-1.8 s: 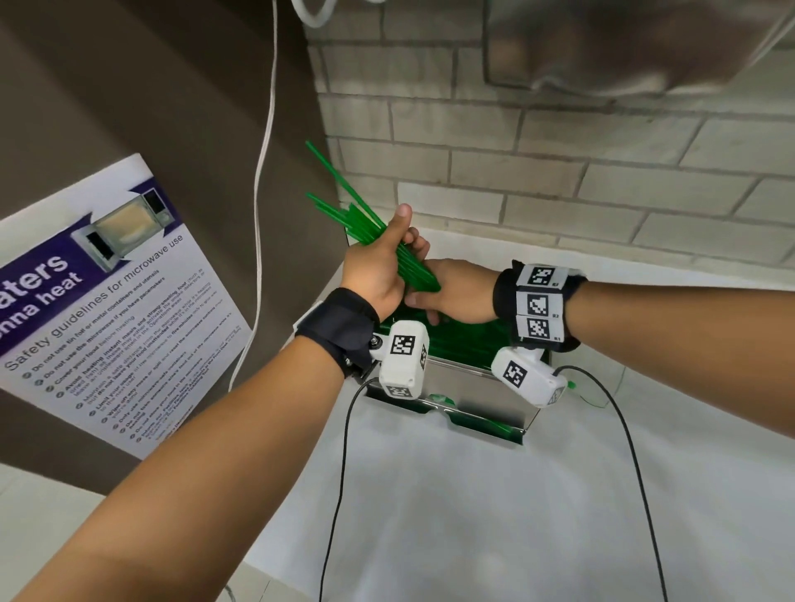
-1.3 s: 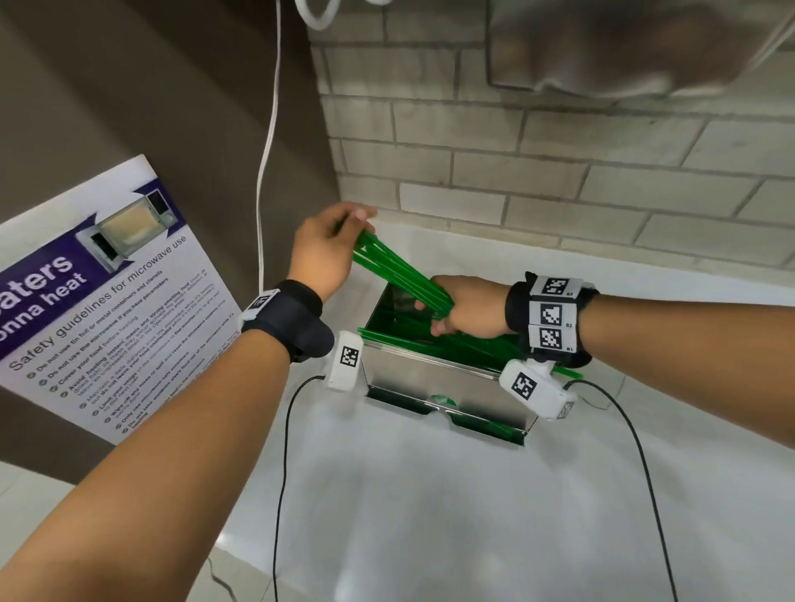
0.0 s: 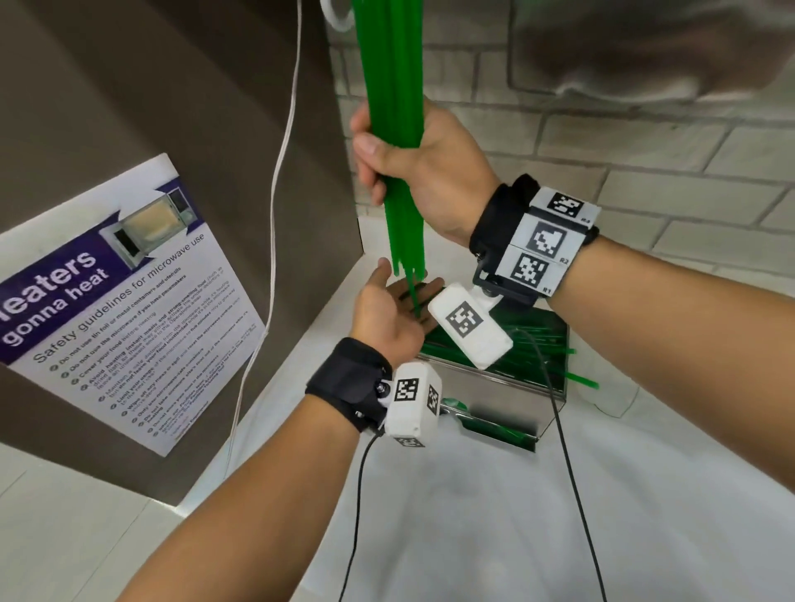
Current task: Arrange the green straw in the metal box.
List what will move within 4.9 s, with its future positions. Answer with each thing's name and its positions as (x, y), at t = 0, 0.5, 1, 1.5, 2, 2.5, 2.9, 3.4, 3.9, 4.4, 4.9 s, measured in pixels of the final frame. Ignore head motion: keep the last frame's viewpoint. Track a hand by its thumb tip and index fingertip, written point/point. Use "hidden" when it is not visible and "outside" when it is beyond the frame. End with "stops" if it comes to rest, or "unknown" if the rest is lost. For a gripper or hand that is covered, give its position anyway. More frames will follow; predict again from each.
large bundle of green straws: (397, 137) (431, 216) (443, 336) (454, 346) (455, 340) (449, 345) (465, 354) (485, 343) (494, 349) stops
small bunch of green straws: hidden hidden hidden hidden hidden hidden hidden hidden hidden (499, 326) (477, 311)
left hand: (393, 260)/(428, 277) (387, 255)/(399, 252) (406, 310)/(422, 297) (406, 336)/(431, 322) (389, 323)/(428, 284) (401, 349)/(412, 301) (444, 332)/(447, 322) (441, 351)/(446, 359) (453, 354)/(449, 361) (436, 336)/(441, 320) (478, 335)/(472, 323)
right hand: (361, 150)/(357, 140) (402, 233)/(403, 233) (474, 357)/(455, 334) (482, 358)/(483, 358) (501, 363)/(481, 341) (487, 359)/(459, 334) (486, 346)/(487, 346) (521, 366)/(532, 348) (526, 329)/(546, 337) (550, 330)/(543, 325) (495, 341)/(486, 318)

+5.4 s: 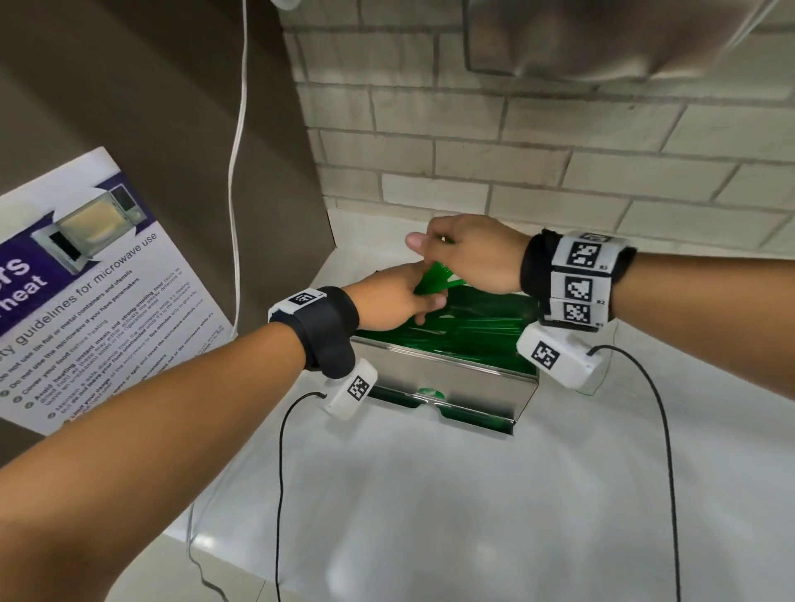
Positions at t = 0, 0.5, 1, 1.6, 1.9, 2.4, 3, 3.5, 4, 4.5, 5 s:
large bundle of green straws: (462, 339) (462, 339) (462, 339) (462, 339) (462, 339) (462, 339) (454, 325) (437, 324) (447, 319) (449, 306) (464, 326)
small bunch of green straws: (435, 278) (435, 154) (387, 303) (369, 288) (363, 290) (413, 314) hidden hidden hidden hidden hidden
left hand: (446, 296)/(444, 294) (458, 167)/(465, 179) (420, 318)/(412, 319) (345, 286)/(364, 308) (342, 293)/(348, 310) (401, 315)/(390, 318) (419, 325)/(431, 301) (430, 327)/(433, 303) (431, 335)/(415, 336) (392, 334)/(380, 343) (392, 330)/(377, 340)
right hand: (412, 235)/(431, 263) (486, 188)/(486, 204) (485, 264)/(475, 273) (444, 322)/(438, 328) (411, 211)/(412, 229) (467, 303)/(463, 308) (473, 329)/(493, 322) (453, 346)/(471, 346) (466, 352)/(472, 354) (502, 329)/(496, 329) (505, 288)/(492, 294)

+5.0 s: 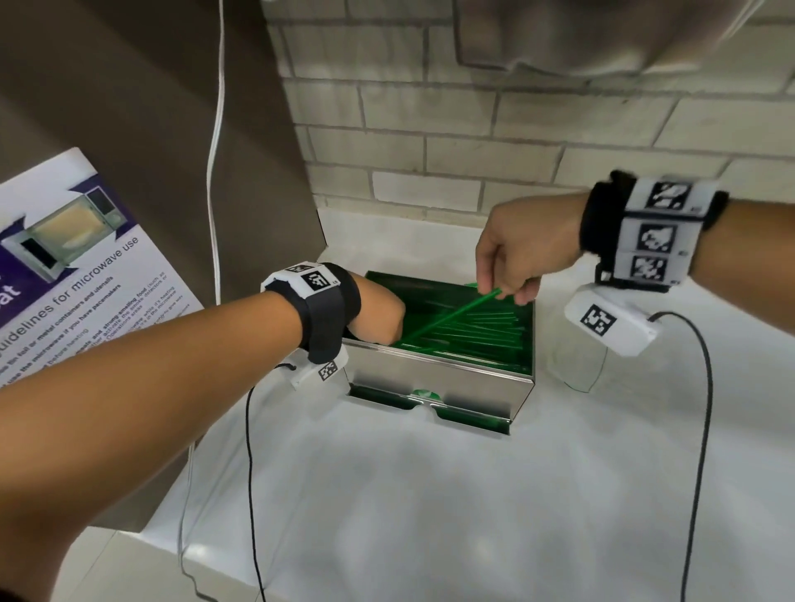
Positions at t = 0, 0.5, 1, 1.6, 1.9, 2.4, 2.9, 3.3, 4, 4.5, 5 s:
large bundle of green straws: (460, 333) (439, 330) (438, 339) (435, 337) (467, 343) (453, 336) (457, 334) (462, 334) (459, 340) (443, 335) (431, 338)
few green straws: hidden hidden hidden hidden hidden hidden hidden (439, 285) (445, 233) (422, 264) hidden
left hand: (386, 332)/(371, 342) (411, 338)/(406, 309) (394, 342)/(388, 337) (412, 350)/(423, 324) (438, 347)/(427, 321) (403, 339)/(408, 323) (409, 340)/(418, 326) (408, 338)/(416, 328) (403, 338)/(405, 334) (365, 320)/(372, 320) (401, 328)/(413, 311)
right hand: (500, 288)/(486, 294) (457, 321)/(476, 323) (469, 346)/(490, 354) (466, 355)/(465, 333) (448, 319)/(464, 317) (478, 295)/(471, 303) (467, 310)/(473, 319) (461, 303)/(468, 319) (469, 253)/(452, 257) (448, 294)/(430, 292) (463, 355)/(449, 338)

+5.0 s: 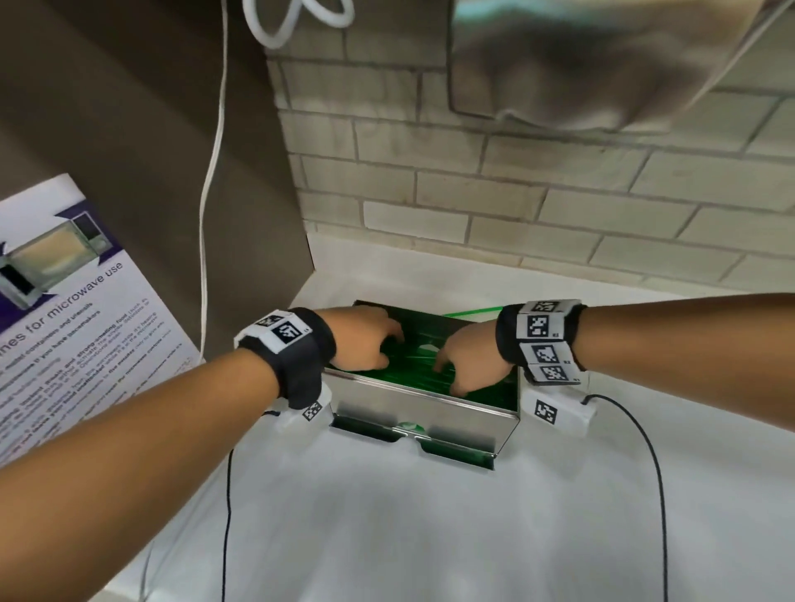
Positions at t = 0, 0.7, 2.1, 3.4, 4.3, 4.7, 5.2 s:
large bundle of green straws: (417, 370) (446, 376) (426, 370) (421, 366) (420, 364) (417, 364) (408, 364)
single green straw: (475, 312) (456, 305) hidden hidden hidden hidden hidden
left hand: (388, 359)/(400, 341) (394, 364)/(406, 348) (396, 358)/(404, 354) (384, 367)/(375, 367) (396, 367)/(382, 364) (360, 367)/(357, 364) (374, 376)/(366, 370)
right hand: (449, 388)/(436, 369) (493, 318)/(480, 300) (449, 381)/(458, 379) (457, 383)/(465, 388) (449, 375)/(470, 380) (446, 381)/(470, 378) (432, 373)/(438, 373)

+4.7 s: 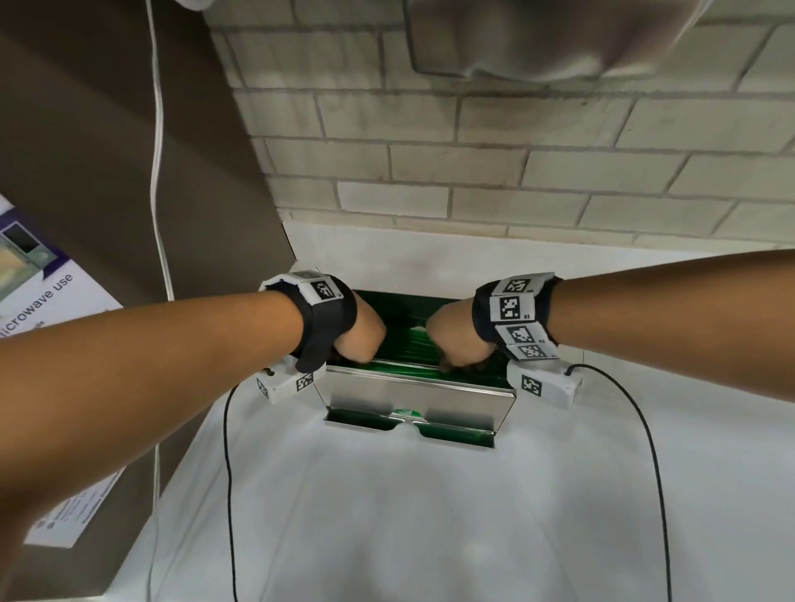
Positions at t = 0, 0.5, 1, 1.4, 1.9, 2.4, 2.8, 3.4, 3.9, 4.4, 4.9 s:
left hand: (349, 358)/(346, 355) (364, 365)/(355, 360) (374, 346)/(359, 348) (374, 351)/(360, 354) (358, 357)/(345, 363) (384, 326)/(364, 329) (365, 346)/(356, 341) (378, 343)/(370, 328) (375, 345)/(381, 309) (380, 342)/(376, 347) (369, 358)/(354, 359)
right hand: (439, 363)/(462, 359) (423, 357)/(429, 356) (436, 364)/(436, 357) (439, 368)/(445, 363) (441, 359)/(460, 359) (455, 323)/(481, 328) (459, 339)/(483, 345) (464, 336)/(473, 331) (501, 303)/(501, 289) (446, 347)/(451, 342) (454, 363)/(463, 360)

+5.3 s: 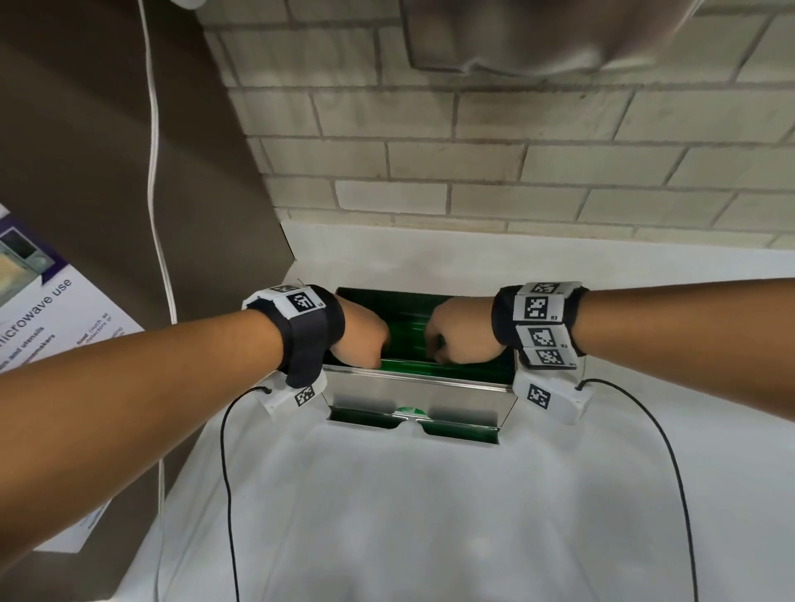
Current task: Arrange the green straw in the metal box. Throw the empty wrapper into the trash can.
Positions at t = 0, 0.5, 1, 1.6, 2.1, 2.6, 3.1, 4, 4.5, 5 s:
large bundle of green straws: (407, 344) (415, 346) (415, 344) (417, 345) (417, 347) (416, 346) (428, 350) stops
clear plastic wrapper: (562, 360) (562, 360) (562, 360) (562, 360) (562, 360) (562, 360) (562, 360) (562, 360) (592, 477) (473, 513)
left hand: (374, 357)/(360, 360) (370, 358)/(349, 364) (384, 351)/(367, 348) (381, 350)/(365, 344) (396, 353)/(376, 361) (390, 353)/(378, 360) (385, 353)/(361, 363) (397, 334)/(402, 342) (477, 507)/(488, 467) (449, 477)/(465, 422)
right hand: (435, 352)/(436, 350) (458, 363)/(476, 365) (454, 347)/(466, 350) (454, 339)/(478, 344) (450, 366)/(458, 372) (449, 363)/(457, 369) (432, 361)/(471, 377) (538, 368)/(541, 307) (611, 506)/(584, 471) (460, 529)/(444, 478)

